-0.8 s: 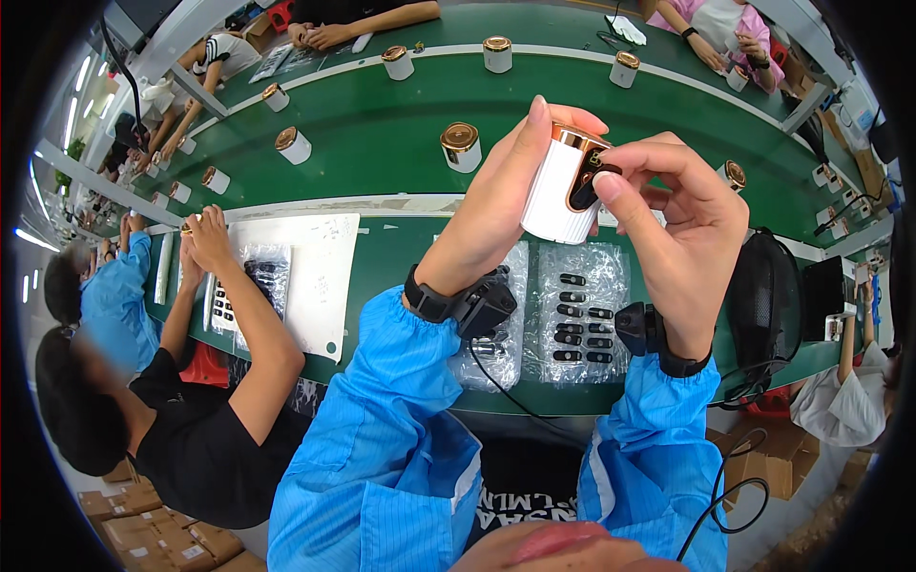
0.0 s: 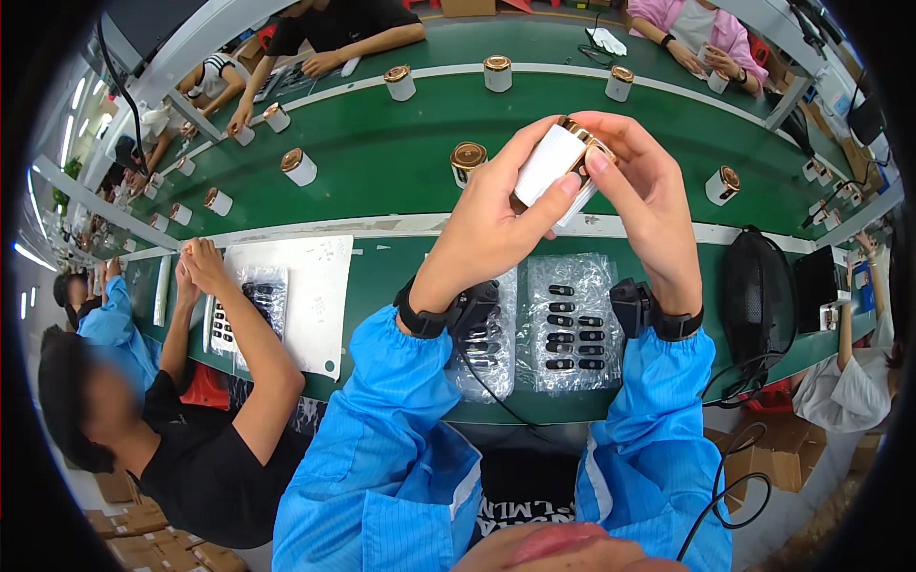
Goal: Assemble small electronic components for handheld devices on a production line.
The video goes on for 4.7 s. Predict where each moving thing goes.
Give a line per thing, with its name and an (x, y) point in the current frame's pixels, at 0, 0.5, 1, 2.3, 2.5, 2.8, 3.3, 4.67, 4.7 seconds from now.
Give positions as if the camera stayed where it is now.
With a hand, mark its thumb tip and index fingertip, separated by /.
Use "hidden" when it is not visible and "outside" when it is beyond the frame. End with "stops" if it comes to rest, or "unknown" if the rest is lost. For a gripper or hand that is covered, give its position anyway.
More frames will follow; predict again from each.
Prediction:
white cylindrical device with gold cap: (561, 173) (556, 171) (581, 211) (643, 186) stops
left hand: (577, 179)/(565, 127) (589, 193)/(572, 119) (617, 242)/(608, 182) (568, 245)/(548, 230) (579, 253)/(547, 238) (535, 222)/(502, 233) (522, 226)/(501, 253) (408, 249)/(405, 236) (438, 274)/(437, 247)
right hand: (591, 153)/(575, 121) (600, 154)/(586, 122) (620, 207)/(605, 156) (544, 238)/(532, 177) (555, 243)/(555, 187) (569, 236)/(582, 186) (508, 263)/(486, 217) (459, 305)/(411, 243) (489, 298)/(448, 229)

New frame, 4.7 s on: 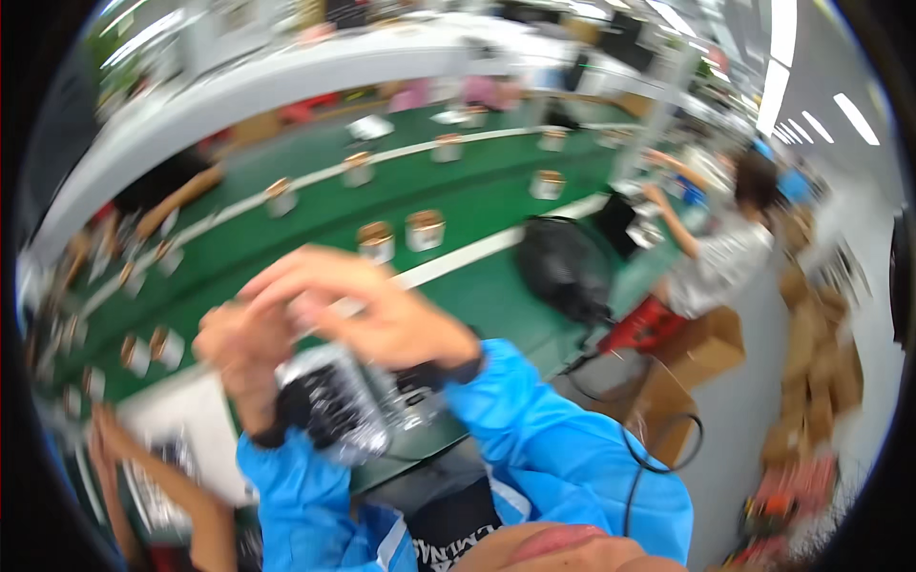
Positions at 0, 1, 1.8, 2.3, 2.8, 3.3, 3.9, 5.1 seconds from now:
left hand: (260, 349)/(261, 345) (308, 300)/(306, 325) (302, 306)/(304, 327) (270, 284)/(296, 325) (304, 281)/(305, 321) (293, 278)/(308, 313) (317, 272)/(308, 307) (178, 255)/(203, 254)
right hand: (284, 340)/(249, 311) (293, 321)/(260, 293) (294, 319)/(250, 286) (292, 318)/(249, 284) (292, 296)/(254, 282) (293, 302)/(255, 278) (290, 297)/(256, 274) (194, 261)/(188, 259)

